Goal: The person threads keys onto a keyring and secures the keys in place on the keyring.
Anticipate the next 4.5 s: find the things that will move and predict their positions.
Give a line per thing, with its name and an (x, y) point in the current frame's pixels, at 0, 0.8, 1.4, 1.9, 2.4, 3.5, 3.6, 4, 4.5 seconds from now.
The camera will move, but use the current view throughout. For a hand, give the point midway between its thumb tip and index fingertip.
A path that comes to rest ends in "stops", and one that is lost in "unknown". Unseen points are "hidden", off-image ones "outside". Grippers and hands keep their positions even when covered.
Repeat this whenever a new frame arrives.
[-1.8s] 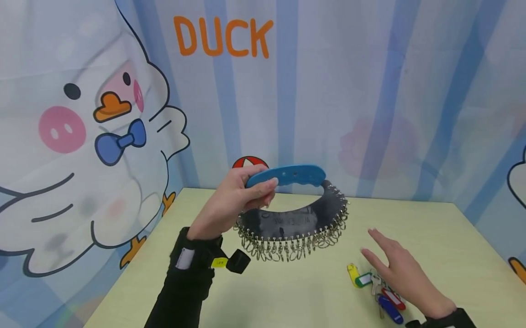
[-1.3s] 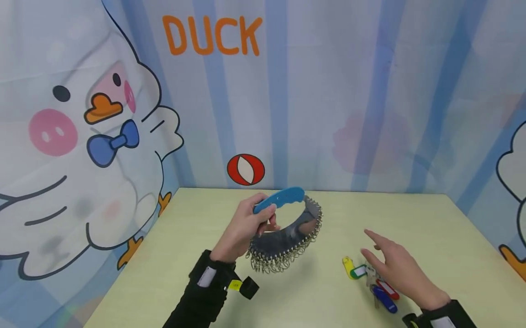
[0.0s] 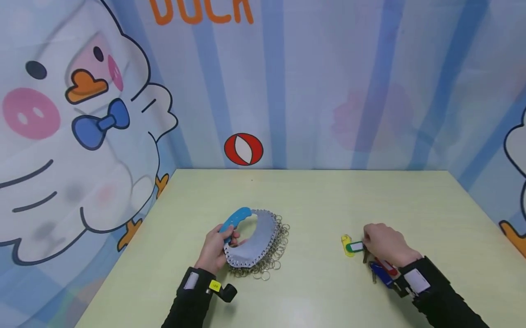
key with green tag: (357, 247) (342, 233) (332, 241) (313, 243) (297, 243) stops
left hand: (236, 221) (268, 227) (282, 234) (279, 225) (280, 225) (280, 222) (281, 223) stops
right hand: (355, 235) (337, 219) (324, 222) (299, 225) (281, 228) stops

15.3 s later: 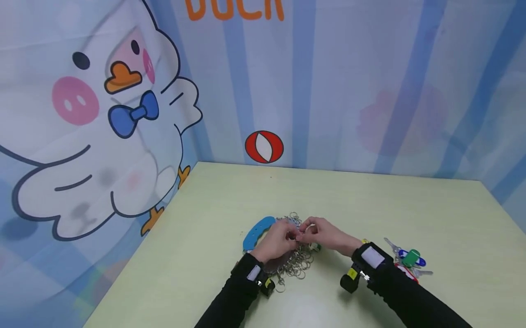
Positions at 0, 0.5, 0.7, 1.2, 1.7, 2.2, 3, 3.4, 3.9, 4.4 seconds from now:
key with green tag: (315, 245) (322, 240) (319, 238) (322, 241) (322, 264) stops
key with yellow tag: (365, 243) (365, 243) (365, 243) (365, 243) (365, 243) (377, 256) (355, 248) (337, 235) (335, 236) (318, 242)
left hand: (296, 236) (299, 234) (299, 235) (299, 236) (299, 247) (304, 236) (304, 242) (301, 227) stops
right hand: (297, 227) (306, 224) (311, 227) (314, 231) (329, 237) (356, 242) (335, 228) (321, 217) (315, 221) (304, 228)

